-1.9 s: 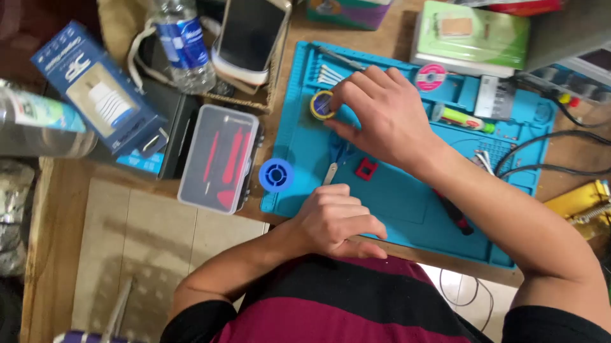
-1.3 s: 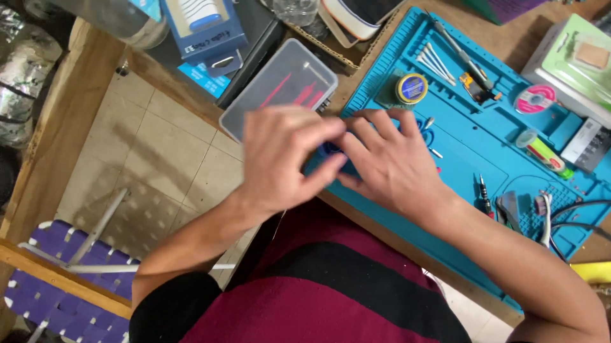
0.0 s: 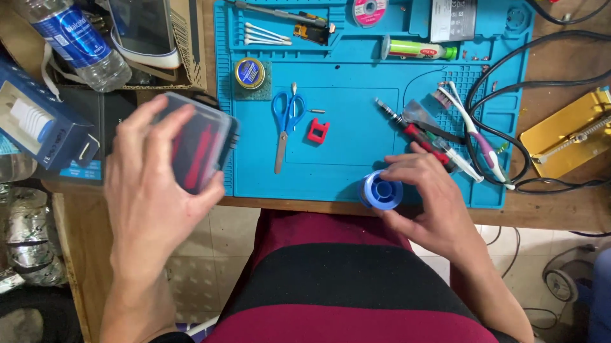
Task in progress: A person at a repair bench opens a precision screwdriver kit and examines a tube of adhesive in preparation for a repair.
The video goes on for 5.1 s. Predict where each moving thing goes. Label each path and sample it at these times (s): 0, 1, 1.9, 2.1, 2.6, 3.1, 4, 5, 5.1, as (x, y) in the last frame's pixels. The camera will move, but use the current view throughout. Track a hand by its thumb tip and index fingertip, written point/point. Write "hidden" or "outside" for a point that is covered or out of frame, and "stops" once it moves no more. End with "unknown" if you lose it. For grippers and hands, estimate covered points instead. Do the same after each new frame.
screwdriver kit case with clear lid: (196, 145) (385, 152) (360, 157) (356, 163) (359, 164) (364, 155) (363, 160) stops
blue solder wire spool: (382, 191) (426, 189) (404, 165) (409, 163) (419, 174) (376, 222) (414, 181) stops
red and black precision screwdriver: (412, 131) (412, 131) (412, 131) (412, 131) (412, 131) (412, 131) (412, 131) (373, 184) (373, 191)
left hand: (221, 176)/(185, 108) (387, 187)/(393, 108) (330, 209)/(322, 118) (343, 216)/(337, 134) (310, 146)/(322, 105) (289, 148)/(296, 121) (256, 130)/(277, 117) (340, 159)/(339, 153) (334, 151)/(330, 151)
right hand: (376, 209)/(385, 179) (433, 208)/(438, 172) (407, 182)/(420, 151) (406, 182)/(420, 151) (422, 195)/(435, 160) (386, 246)/(377, 196) (427, 186)/(444, 169) (364, 190)/(383, 182) (365, 197)/(384, 194)

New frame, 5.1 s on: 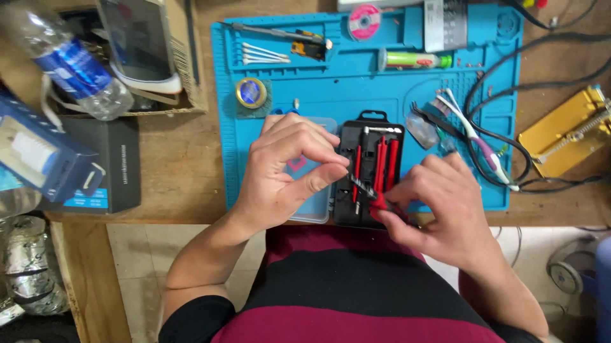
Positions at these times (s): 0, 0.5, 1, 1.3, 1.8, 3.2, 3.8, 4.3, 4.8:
red and black precision screwdriver: (379, 200) (355, 162) (347, 166) (345, 174) stops
red square magnetizer block: (297, 163) (297, 163) (297, 163) (297, 163) (297, 163) (297, 163) (294, 161) (291, 161) (240, 152)
left hand: (345, 169)/(339, 169) (315, 157)/(334, 152) (317, 161)/(343, 155) (314, 161)/(347, 152) (317, 163)/(344, 159) (339, 197)/(376, 189) (267, 160)/(284, 153) (297, 170)/(282, 145) (244, 158)/(225, 145)
right hand: (375, 210)/(394, 206) (352, 180)/(355, 164) (337, 202)/(343, 188) (337, 214)/(347, 175) (336, 214)/(350, 178) (449, 224)/(434, 194) (398, 234)/(403, 197) (374, 244)/(397, 227) (322, 136)/(337, 126)

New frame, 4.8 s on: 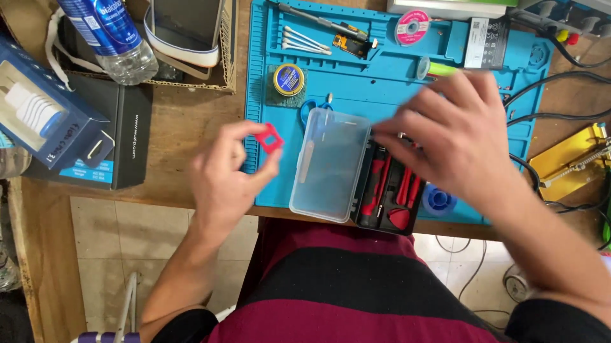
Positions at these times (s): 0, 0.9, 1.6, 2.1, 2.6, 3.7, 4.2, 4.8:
screwdriver kit case with clear lid: (390, 183) (390, 183) (390, 183) (390, 183) (390, 183) (402, 183) (393, 177) (398, 180)
red square magnetizer block: (269, 139) (286, 155) (390, 229) (392, 223) (399, 225) (406, 222) stops
black curved tweezers: (463, 136) (463, 136) (463, 136) (463, 136) (463, 136) (463, 136) (463, 136) (448, 124)
left hand: (274, 146)/(260, 130) (294, 167)/(277, 145) (402, 236)/(397, 217) (404, 229)/(398, 213) (403, 232)/(406, 215) (368, 213)/(372, 203) (439, 246)/(445, 221) (405, 232)/(395, 220)
right hand: (369, 134)/(386, 126) (355, 121)/(352, 109) (349, 110)/(350, 97) (355, 100)/(359, 100) (359, 93)/(361, 91) outside/(582, 176) (483, 170)/(492, 170) (450, 126)/(476, 135)

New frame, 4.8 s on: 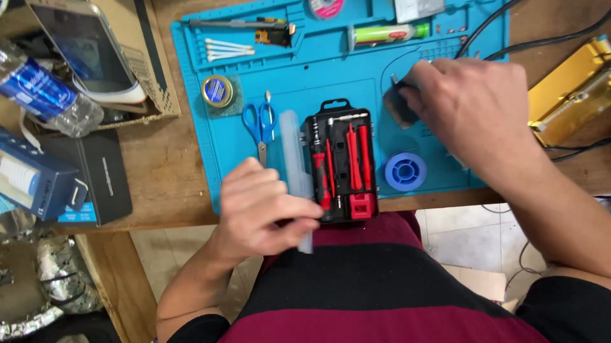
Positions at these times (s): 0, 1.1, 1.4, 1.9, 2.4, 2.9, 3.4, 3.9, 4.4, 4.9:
black curved tweezers: (406, 88) (373, 171) (374, 182) (359, 164) (339, 153) (336, 155) (338, 153) (338, 152) (339, 156) (344, 160)
left hand: (317, 226)/(320, 213) (363, 211)/(349, 178) (366, 209)/(337, 207) (346, 185)/(318, 197) (347, 187)/(350, 175) (348, 182)/(344, 176) (347, 182)/(344, 171) (350, 178)/(338, 170) (357, 192)/(337, 167) (355, 189)/(343, 151)
right hand: (402, 91)/(432, 93) (386, 162)/(395, 152) (410, 156)/(402, 150) (378, 135)/(398, 138) (347, 134)/(357, 131) (342, 134)/(359, 129) (350, 149)/(353, 131) (350, 156)/(357, 146) (347, 145)/(360, 134) (354, 159)/(359, 153)

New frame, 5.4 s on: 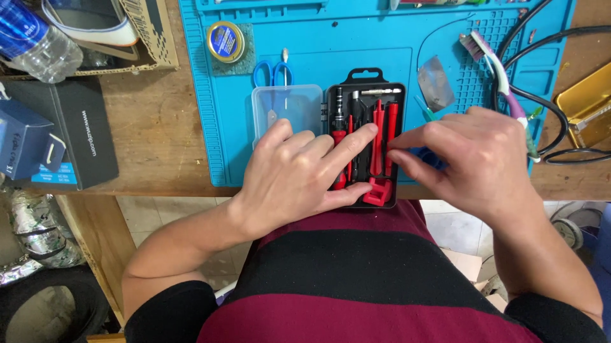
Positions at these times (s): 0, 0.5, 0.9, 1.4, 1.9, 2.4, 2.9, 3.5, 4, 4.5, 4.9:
left hand: (371, 182)/(371, 122) (369, 182)/(368, 130) (364, 183)/(368, 124) (368, 178)/(362, 126) (366, 163)/(364, 107) (366, 174)/(364, 109) (294, 147)/(270, 125) (266, 166)/(236, 178) (256, 175)/(241, 181) (267, 196)/(244, 198) (280, 216)/(256, 204)
right hand: (390, 153)/(402, 147) (388, 164)/(397, 161) (383, 186)/(398, 170) (383, 181)/(394, 170) (380, 176)/(391, 166) (374, 174)/(390, 166) (394, 181)/(399, 167) (360, 159)/(366, 141) (357, 156)/(363, 138) (361, 156)/(363, 136) (365, 150)/(377, 123)

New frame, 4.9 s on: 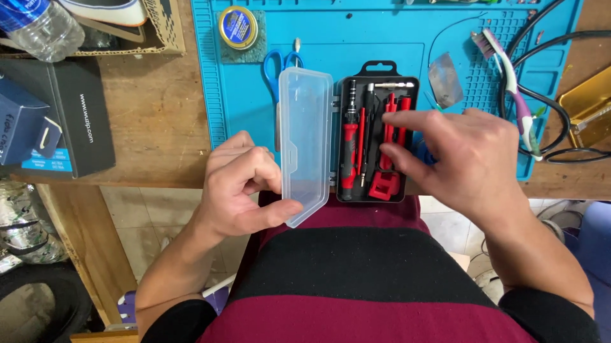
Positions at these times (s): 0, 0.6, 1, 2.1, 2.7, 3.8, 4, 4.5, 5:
screwdriver kit case with clear lid: (375, 138) (377, 137) (374, 139) (363, 142) (334, 147) (353, 142) (354, 143) (368, 128) (364, 129)
left hand: (302, 206)/(274, 194) (309, 221)/(305, 183) (361, 184)/(369, 155) (336, 173)/(315, 145) (291, 164)/(290, 154) (326, 197)/(303, 131) (330, 220)/(306, 130) (343, 203)/(316, 118) (343, 202)/(317, 118)
right hand: (382, 143)/(395, 117) (428, 147)/(429, 135) (414, 170)/(417, 135) (406, 150)/(412, 131) (352, 189)/(378, 171) (409, 134)/(423, 132) (382, 155)/(398, 138) (389, 144)/(414, 128) (382, 144)/(414, 140)

